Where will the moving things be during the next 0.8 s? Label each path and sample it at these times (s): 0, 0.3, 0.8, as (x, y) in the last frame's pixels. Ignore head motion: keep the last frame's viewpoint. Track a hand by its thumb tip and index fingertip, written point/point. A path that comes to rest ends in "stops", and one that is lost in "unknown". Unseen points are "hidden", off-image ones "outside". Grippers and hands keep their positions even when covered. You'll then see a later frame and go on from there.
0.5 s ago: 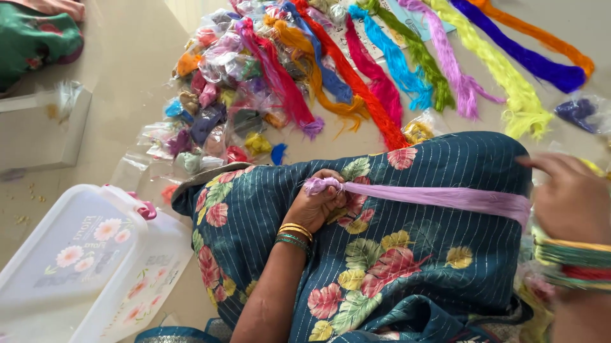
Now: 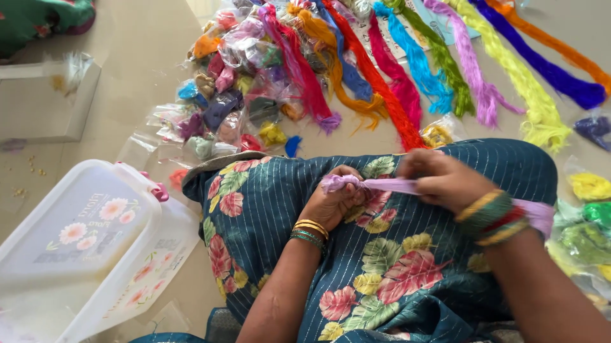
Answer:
lavender thread skein: (412, 187) (451, 195) (456, 197)
right hand: (424, 191)/(410, 178) (580, 202)/(571, 200) (388, 199)/(388, 169)

